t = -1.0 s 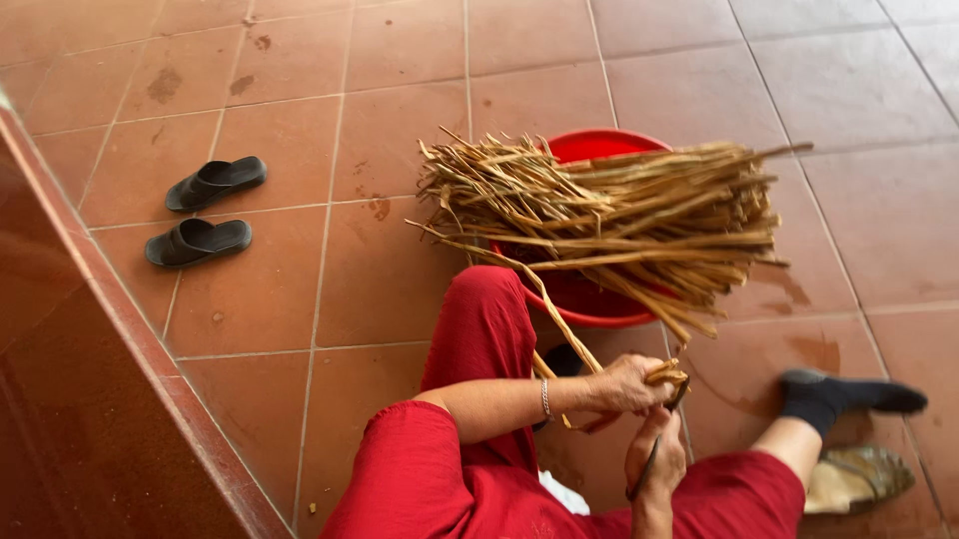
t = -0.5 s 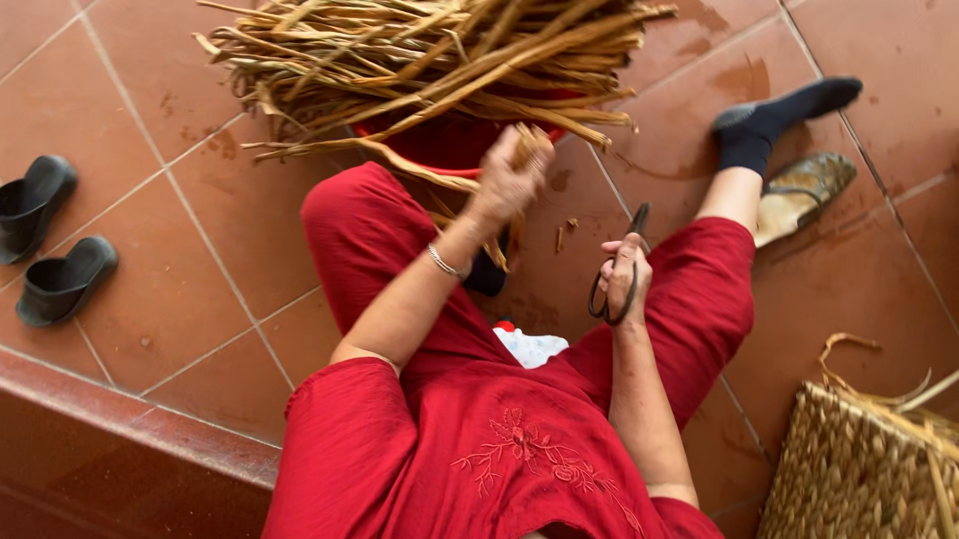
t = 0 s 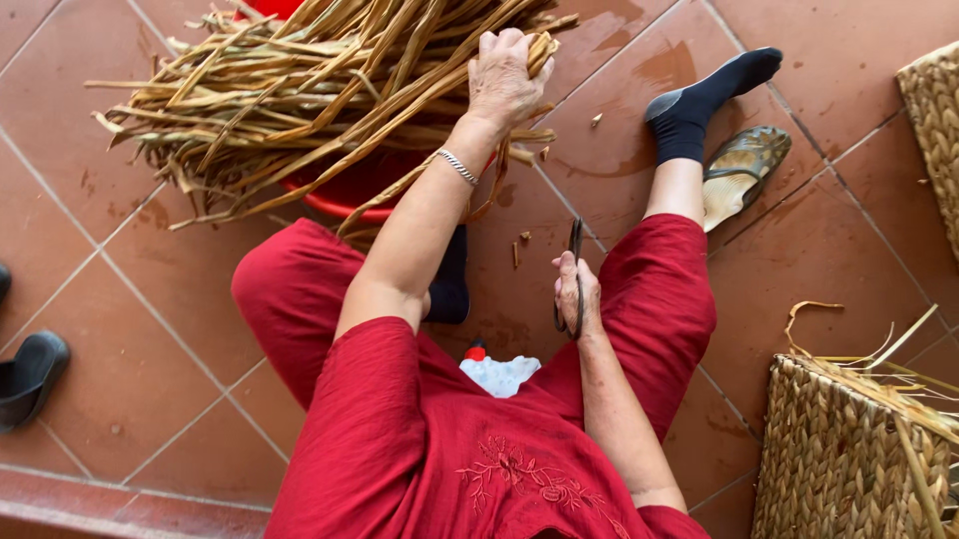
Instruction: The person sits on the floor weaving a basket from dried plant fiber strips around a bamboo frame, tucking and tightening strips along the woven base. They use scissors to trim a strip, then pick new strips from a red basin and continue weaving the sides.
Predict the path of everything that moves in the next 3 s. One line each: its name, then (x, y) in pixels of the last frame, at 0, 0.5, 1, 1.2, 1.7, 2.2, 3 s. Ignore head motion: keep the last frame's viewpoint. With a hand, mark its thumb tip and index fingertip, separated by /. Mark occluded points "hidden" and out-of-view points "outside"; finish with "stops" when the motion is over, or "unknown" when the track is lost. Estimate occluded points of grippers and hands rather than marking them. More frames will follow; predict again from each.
dark metal scissors: (575, 275) (587, 264) (619, 262) (625, 263) (567, 293) (558, 294) (583, 274)
small bunch of dried fiber strips: (412, 177) (506, 145) (516, 242) (516, 248) (500, 231) (502, 239) (419, 202)
left hand: (549, 64)/(538, 47) (562, 68)/(559, 63) (550, 247)/(554, 240) (549, 255)/(556, 255) (535, 231)/(539, 228) (535, 240)/(531, 250) (466, 122)/(447, 116)
right hand: (568, 255)/(554, 266) (577, 243)/(567, 243) (567, 254)/(597, 230) (576, 261)/(597, 233) (553, 277)/(556, 248) (542, 274)/(549, 271) (562, 255)/(571, 256)

